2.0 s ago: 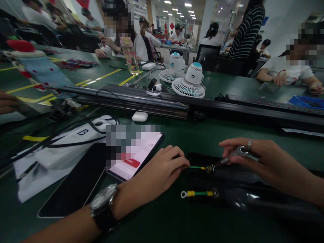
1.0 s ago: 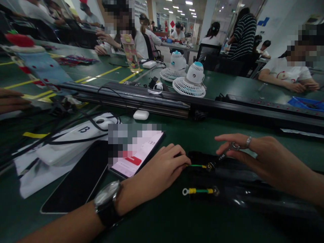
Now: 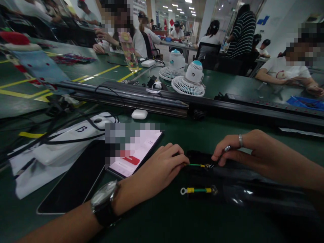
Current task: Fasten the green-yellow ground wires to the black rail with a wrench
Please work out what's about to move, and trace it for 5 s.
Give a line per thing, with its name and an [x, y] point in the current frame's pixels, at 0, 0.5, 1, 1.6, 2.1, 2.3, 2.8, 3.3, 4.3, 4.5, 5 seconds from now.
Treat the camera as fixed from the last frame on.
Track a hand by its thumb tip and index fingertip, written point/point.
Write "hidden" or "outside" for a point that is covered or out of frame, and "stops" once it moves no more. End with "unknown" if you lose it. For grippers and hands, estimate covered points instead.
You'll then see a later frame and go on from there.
silver open-end wrench: [220, 157] [219, 159] [222, 149] [220, 154] [218, 159] [217, 160] [225, 149] [249, 157] [255, 189] [245, 194] [250, 176]
right hand: [224, 157]/[214, 162] [224, 160]/[214, 168] [224, 152]/[214, 149] [221, 156]/[212, 154] [221, 159]/[212, 164] [223, 162]/[214, 168] [227, 152]/[220, 150] [254, 156]/[251, 151] [252, 188]/[246, 171] [246, 200]/[239, 191] [255, 173]/[250, 174]

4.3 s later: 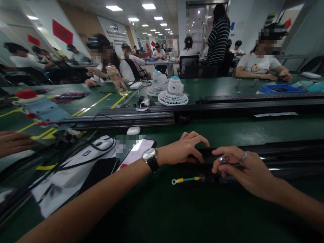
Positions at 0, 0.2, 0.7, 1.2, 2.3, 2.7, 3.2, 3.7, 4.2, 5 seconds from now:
silver open-end wrench: [220, 167] [213, 172] [215, 158] [209, 162] [212, 176] [216, 179] [215, 173] [215, 172] [213, 170] [213, 170]
right hand: [220, 167]/[212, 155] [214, 176]/[208, 171] [218, 155]/[215, 156] [211, 160]/[211, 164] [216, 177]/[216, 183] [220, 183]/[219, 188] [217, 175]/[212, 177] [218, 174]/[212, 173] [216, 171]/[214, 175] [216, 171]/[214, 176]

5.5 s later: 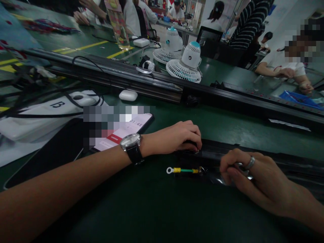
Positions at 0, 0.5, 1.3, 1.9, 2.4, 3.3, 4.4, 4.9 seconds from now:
silver open-end wrench: [226, 170] [227, 171] [231, 168] [226, 166] [225, 167] [223, 167] [220, 166] [214, 166]
left hand: [196, 150]/[200, 152] [198, 152]/[206, 149] [198, 148]/[210, 143] [200, 151]/[209, 143] [200, 152]/[209, 144] [199, 155]/[208, 144] [199, 153]/[210, 144] [197, 156]/[206, 145]
right hand: [228, 171]/[225, 177] [227, 172]/[224, 177] [235, 175]/[222, 165] [238, 169]/[226, 169] unknown

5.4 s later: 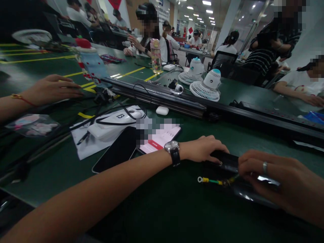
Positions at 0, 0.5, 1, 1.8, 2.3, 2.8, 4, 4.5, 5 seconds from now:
silver open-end wrench: [241, 174] [240, 173] [241, 172] [254, 176] [254, 178] [257, 181] [253, 176] [257, 174] [259, 187]
right hand: [247, 180]/[241, 181] [247, 174]/[229, 167] [244, 175]/[236, 175] [259, 178]/[257, 181] [259, 184]/[255, 185] [258, 184]/[246, 181] [262, 182]/[254, 186] [264, 174]/[260, 176] [263, 193]/[258, 193]

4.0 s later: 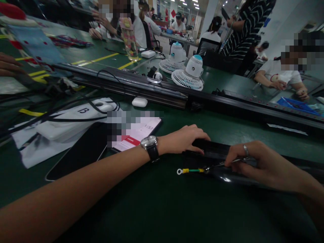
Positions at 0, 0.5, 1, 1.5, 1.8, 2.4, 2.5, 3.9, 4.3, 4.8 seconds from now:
silver open-end wrench: [229, 163] [233, 161] [234, 172] [241, 168] [236, 167] [229, 164] [228, 165] [222, 159] [222, 162] [223, 163]
right hand: [237, 167]/[229, 172] [238, 159]/[235, 162] [237, 178]/[234, 178] [238, 176]/[231, 173] [232, 175]/[227, 176] [221, 173]/[218, 172] [220, 174]/[217, 172] [218, 164]/[211, 168] [216, 170]/[210, 173] [221, 171]/[213, 174]

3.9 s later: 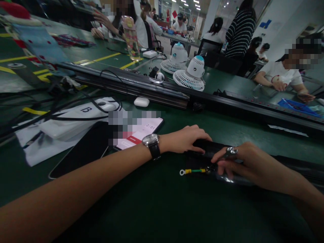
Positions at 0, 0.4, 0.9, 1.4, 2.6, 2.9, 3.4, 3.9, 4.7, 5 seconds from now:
silver open-end wrench: [223, 159] [224, 162] [225, 163] [226, 165] [229, 164] [230, 165] [230, 164] [232, 164] [232, 167] [233, 167]
right hand: [220, 164]/[213, 167] [218, 170]/[212, 172] [222, 170]/[215, 174] [224, 174]/[213, 174] [223, 171]/[217, 171] [223, 172]/[216, 172] [225, 169]/[216, 169] [226, 170]/[218, 168] [227, 172]/[217, 173] [228, 172]/[218, 171]

